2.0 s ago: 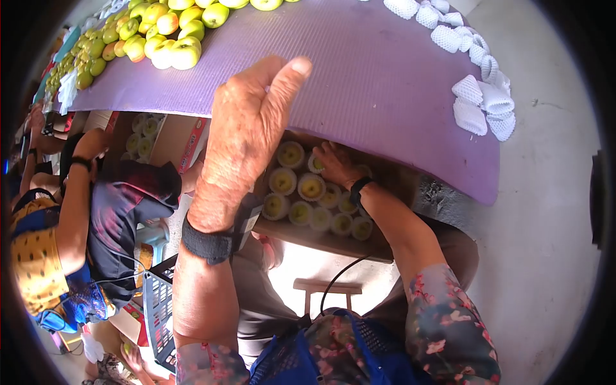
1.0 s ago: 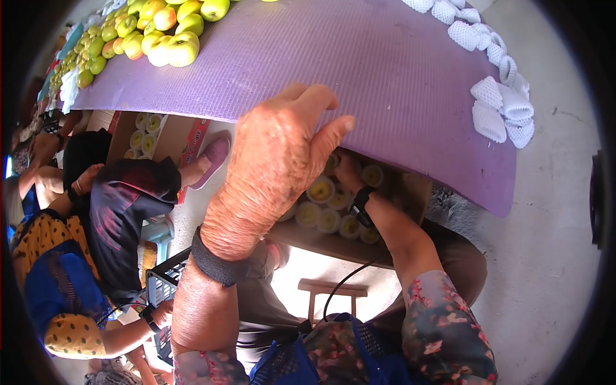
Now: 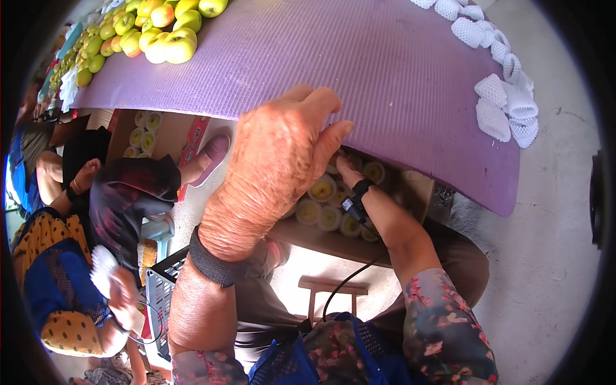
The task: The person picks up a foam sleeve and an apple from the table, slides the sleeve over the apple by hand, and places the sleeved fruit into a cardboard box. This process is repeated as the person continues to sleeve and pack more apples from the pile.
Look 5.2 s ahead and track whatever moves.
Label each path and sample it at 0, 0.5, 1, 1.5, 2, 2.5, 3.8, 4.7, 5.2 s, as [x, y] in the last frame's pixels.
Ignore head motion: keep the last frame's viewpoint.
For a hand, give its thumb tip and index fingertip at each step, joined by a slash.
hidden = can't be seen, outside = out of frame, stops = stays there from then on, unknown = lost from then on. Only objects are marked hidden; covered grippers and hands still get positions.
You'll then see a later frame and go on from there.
green apple in white foam sleeve: [322, 188] [322, 188] [322, 188] [322, 188] [306, 223] [303, 219] [303, 216] stops
yellow apple in white foam sleeve: hidden hidden hidden [338, 166] [319, 193] stops
left hand: [336, 124]/[327, 110] [334, 130]/[328, 115] [334, 136]/[326, 119] [333, 131]/[323, 118] [348, 126]/[333, 112] [332, 125]/[319, 114] [329, 129]/[314, 120] [296, 105]/[282, 97] [287, 106]/[274, 98]

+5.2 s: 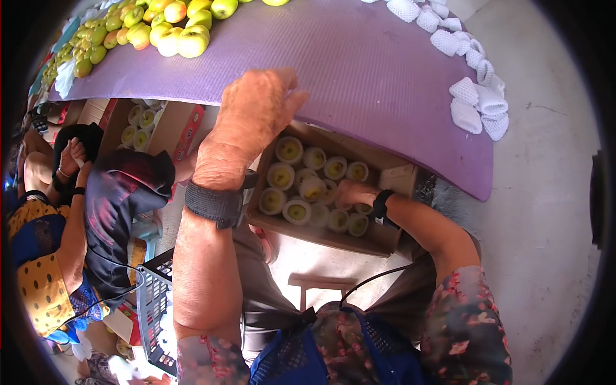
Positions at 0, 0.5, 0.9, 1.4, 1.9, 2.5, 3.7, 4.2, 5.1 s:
left hand: [298, 94]/[287, 88] [304, 102]/[292, 96] [307, 112]/[294, 103] [308, 92]/[299, 82] [303, 92]/[297, 84] [302, 93]/[294, 86] [308, 107]/[298, 101] [308, 101]/[305, 94] [344, 105]/[332, 95]
right hand: [342, 207]/[342, 199] [322, 190]/[315, 179] [314, 192]/[305, 175] [312, 189]/[309, 175] [307, 190]/[311, 176] [308, 191]/[310, 176] [314, 186]/[313, 175] [316, 179]/[314, 169] [336, 253]/[328, 231]

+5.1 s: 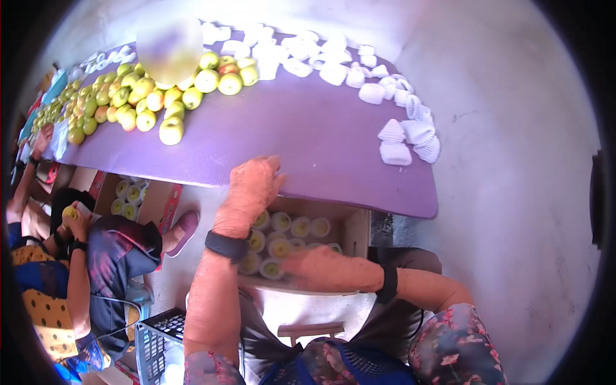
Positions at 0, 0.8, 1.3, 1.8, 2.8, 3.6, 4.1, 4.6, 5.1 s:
white foam net sleeve: [395, 154] [389, 151] [315, 150] [317, 149] [304, 168] [309, 172] [301, 171] [292, 174] [299, 184]
left hand: [282, 176]/[273, 170] [289, 175]/[283, 169] [288, 136]/[296, 136] [295, 128]/[304, 137] [296, 148]/[293, 152] [303, 145]/[304, 150] [291, 141]/[292, 146] [283, 141]/[279, 148] [297, 153]/[293, 151]
right hand: [297, 285]/[288, 270] [398, 156]/[399, 148] [329, 152]/[331, 152] [325, 145]/[320, 148] [315, 162]/[302, 137] [309, 153]/[301, 142] [313, 165]/[304, 145] [312, 178]/[303, 167] [295, 184]/[296, 150]

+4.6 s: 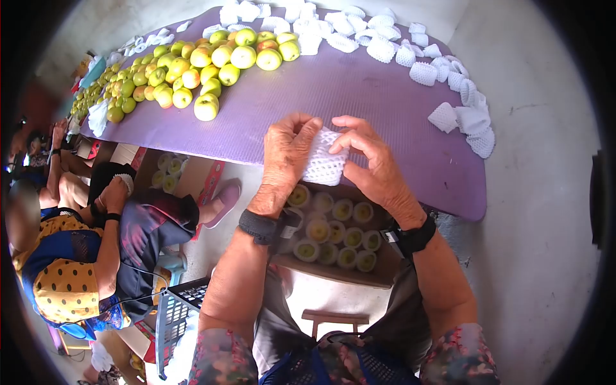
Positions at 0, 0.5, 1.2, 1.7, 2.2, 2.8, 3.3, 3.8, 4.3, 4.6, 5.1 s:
white foam net sleeve: [324, 157] [332, 168] [329, 152] [327, 163] [321, 157] [315, 166] [303, 130] [324, 158] [312, 151] [323, 163] [320, 170]
left hand: [316, 120]/[313, 127] [330, 134]/[326, 131] [323, 119]/[313, 122] [324, 126]/[322, 132] [314, 123]/[317, 128] [312, 130]/[312, 137] [278, 103]/[284, 110] [309, 125]/[307, 126] [292, 120]/[295, 126] [309, 127]/[294, 119] [308, 159]/[302, 150]
right hand: [346, 163]/[335, 150] [325, 168]/[330, 130] [342, 157]/[343, 128] [340, 159]/[335, 126] [341, 154]/[338, 138] [338, 175]/[327, 162] [335, 140]/[334, 128] [327, 170]/[323, 138] [331, 152]/[318, 139] [325, 159]/[326, 148] [320, 164]/[319, 146]

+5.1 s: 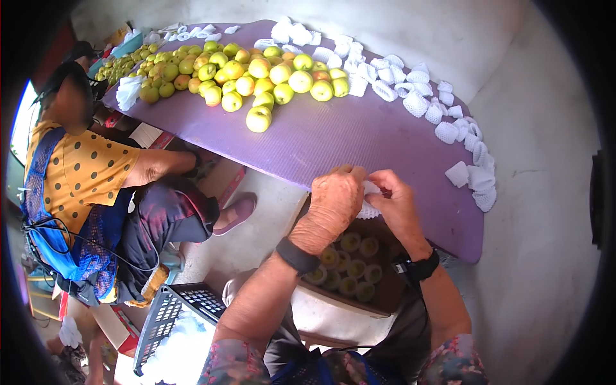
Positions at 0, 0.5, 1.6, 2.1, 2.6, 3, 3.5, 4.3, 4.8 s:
white foam net sleeve: [369, 199] [321, 158] [301, 130] [312, 133] [362, 176] [370, 186] [384, 178] [383, 171] [378, 170]
yellow-green apple: [300, 82] [300, 82] [300, 80] [328, 79] [373, 152] [387, 168] [394, 170] [375, 157] [372, 168]
left hand: [361, 188]/[358, 180] [306, 150]/[302, 143] [286, 129]/[284, 122] [298, 131]/[293, 123] [352, 159]/[347, 155] [366, 163]/[360, 163] [395, 156]/[378, 160] [371, 137]/[372, 143] [381, 160]/[363, 146]
right hand: [369, 195]/[371, 179] [352, 129]/[355, 120] [306, 87]/[297, 69] [322, 89]/[331, 65] [378, 167]/[377, 139] [390, 184]/[391, 157] [392, 190]/[401, 157] [399, 165]/[391, 160] [398, 174]/[390, 164]

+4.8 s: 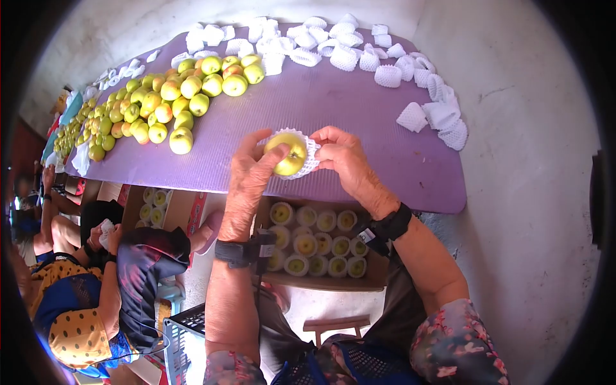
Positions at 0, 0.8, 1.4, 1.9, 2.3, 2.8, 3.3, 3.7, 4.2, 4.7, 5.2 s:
white foam net sleeve: [293, 155] [292, 152] [297, 148] [301, 153] [292, 147] [300, 146] [289, 148] [278, 145] [307, 139] [303, 145] [296, 153]
yellow-green apple: [287, 154] [292, 153] [296, 150] [301, 154] [292, 147] [300, 146] [288, 148] [278, 146] [308, 140] [306, 147] [298, 155]
left hand: [283, 146]/[271, 134] [265, 141]/[272, 142] [269, 138]/[267, 138] [295, 149]/[278, 146] [293, 143]/[272, 136] [296, 141]/[293, 138] [288, 147]/[274, 138] [284, 143]/[262, 138] [293, 142]/[289, 138] [276, 152]/[272, 146] [295, 149]/[284, 145]
right hand: [318, 150]/[308, 141] [301, 158]/[295, 133] [303, 156]/[298, 131] [302, 162]/[301, 134] [302, 150]/[302, 127] [320, 139]/[317, 125] [314, 146]/[306, 134] [302, 154]/[300, 133] [299, 163]/[313, 121] [298, 168]/[314, 125] [297, 176]/[299, 127]

